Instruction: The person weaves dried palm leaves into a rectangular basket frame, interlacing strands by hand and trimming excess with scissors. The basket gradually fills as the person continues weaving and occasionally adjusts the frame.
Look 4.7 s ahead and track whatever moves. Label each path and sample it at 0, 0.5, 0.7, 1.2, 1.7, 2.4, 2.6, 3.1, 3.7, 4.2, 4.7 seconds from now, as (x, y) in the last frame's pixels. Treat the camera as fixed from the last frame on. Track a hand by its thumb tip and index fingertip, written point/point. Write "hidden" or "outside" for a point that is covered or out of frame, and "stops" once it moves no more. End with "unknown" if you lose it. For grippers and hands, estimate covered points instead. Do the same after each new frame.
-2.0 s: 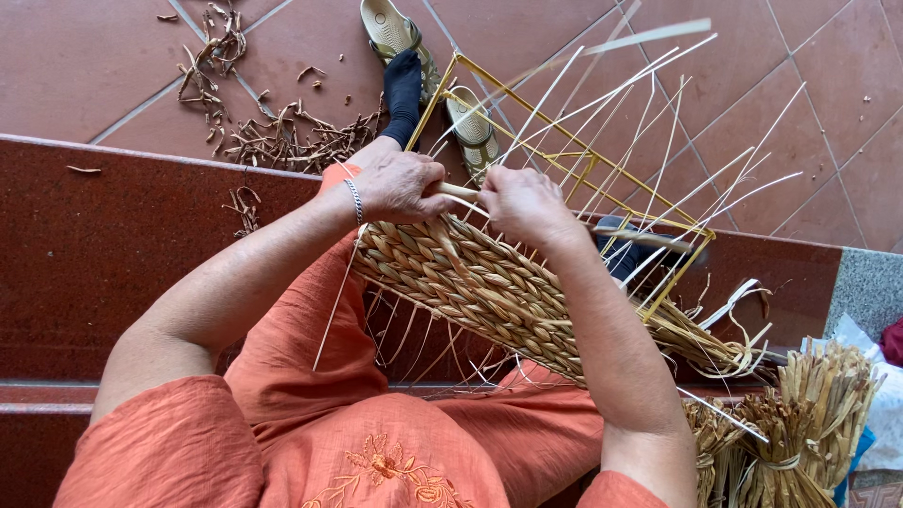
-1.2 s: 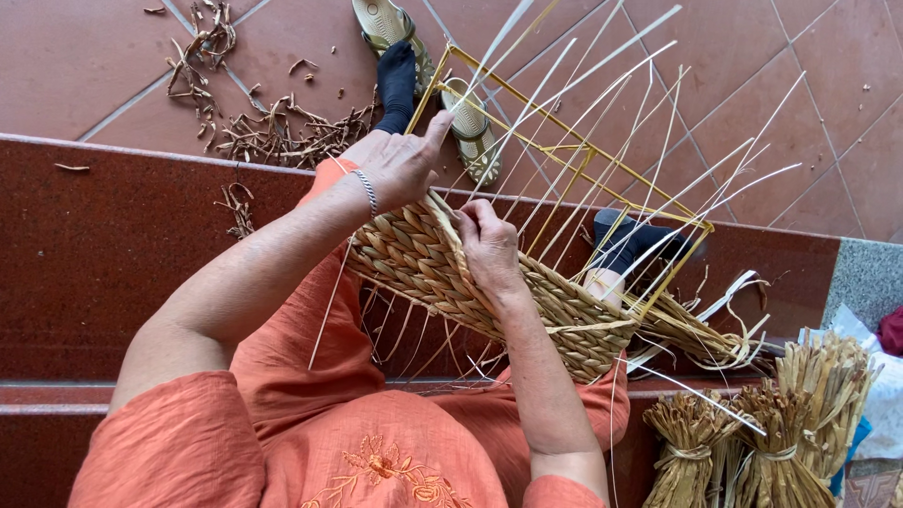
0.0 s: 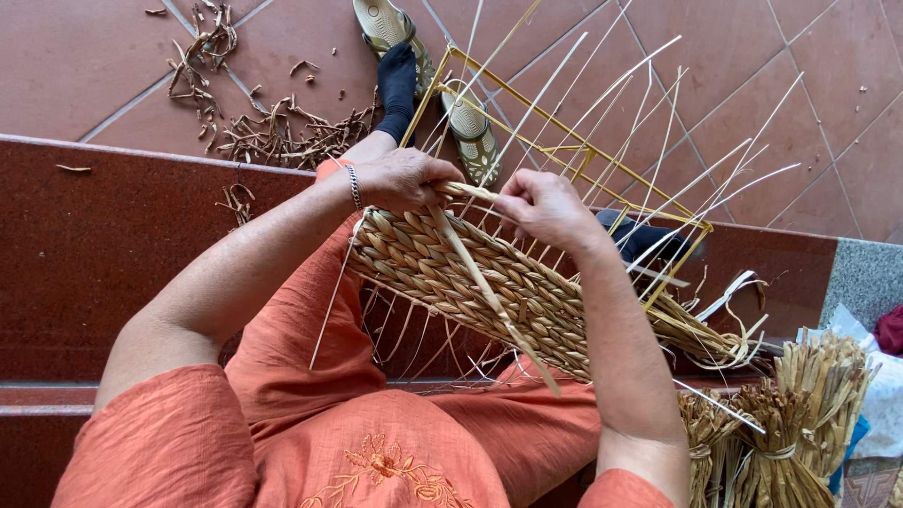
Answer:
left hand: (439, 197)/(454, 186) (453, 214)/(449, 191) (463, 202)/(453, 198) (450, 199)/(444, 188) (441, 203)/(440, 188) (443, 184)/(454, 164) (453, 203)/(458, 193) (457, 234)/(452, 217) (454, 212)/(456, 203) (459, 195)/(470, 164) (471, 219)/(487, 212)
right hand: (497, 201)/(502, 207) (516, 218)/(511, 207) (513, 234)/(507, 224) (475, 190)/(485, 181) (453, 199)/(457, 207) (469, 227)/(483, 223) (464, 270)/(481, 260) (506, 208)/(516, 213) (474, 215)/(501, 220) (476, 259)/(493, 245) (515, 240)/(523, 240)

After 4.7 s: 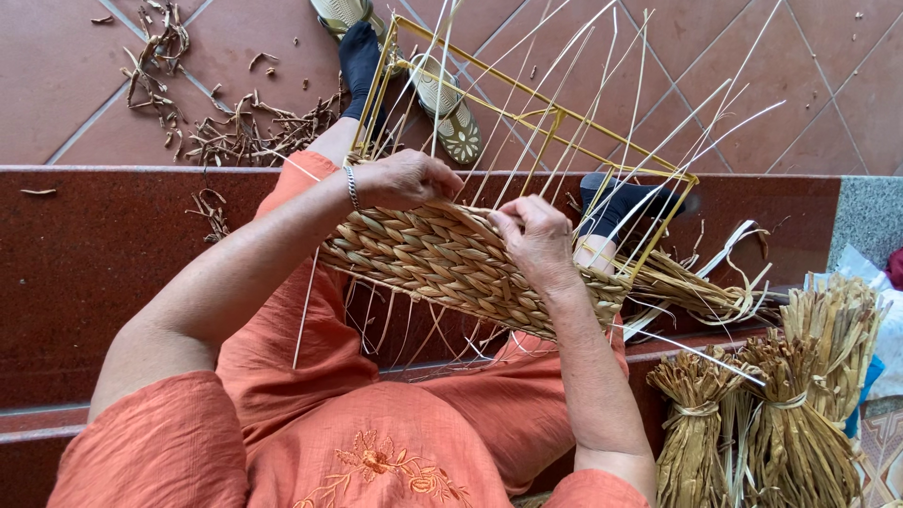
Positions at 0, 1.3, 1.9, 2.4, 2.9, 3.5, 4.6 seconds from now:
yellow wire basket frame with woven panel: (477, 247) (480, 246) (469, 244) (471, 247) (492, 233) (645, 256) (851, 361)
left hand: (445, 197)/(462, 189) (462, 185)/(458, 169) (339, 143)/(342, 136) (334, 138)/(344, 157) (358, 126)/(370, 141) (648, 282)/(671, 253) (594, 165)/(605, 172)
right hand: (492, 214)/(500, 213) (488, 232)/(507, 251) (605, 273)/(619, 290) (617, 271)/(633, 273) (526, 306)/(539, 304) (673, 333)/(717, 294) outside

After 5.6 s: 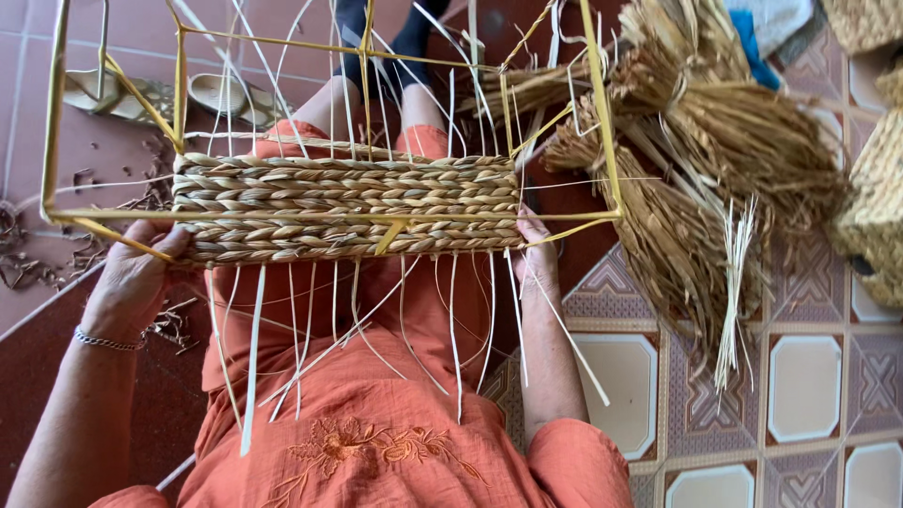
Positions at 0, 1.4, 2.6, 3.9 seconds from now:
yellow wire basket frame with woven panel: (346, 200) (338, 180) (328, 207) (329, 199)
dark metal scissors: hidden (500, 235) (468, 207) (508, 258)
left hand: (179, 222)/(189, 221) (134, 180)/(135, 184) (467, 174)/(466, 174) (475, 187)/(481, 196)
right hand: (520, 201)/(510, 186) (498, 259)/(501, 229) (452, 232)/(489, 217) (483, 281)/(514, 260)

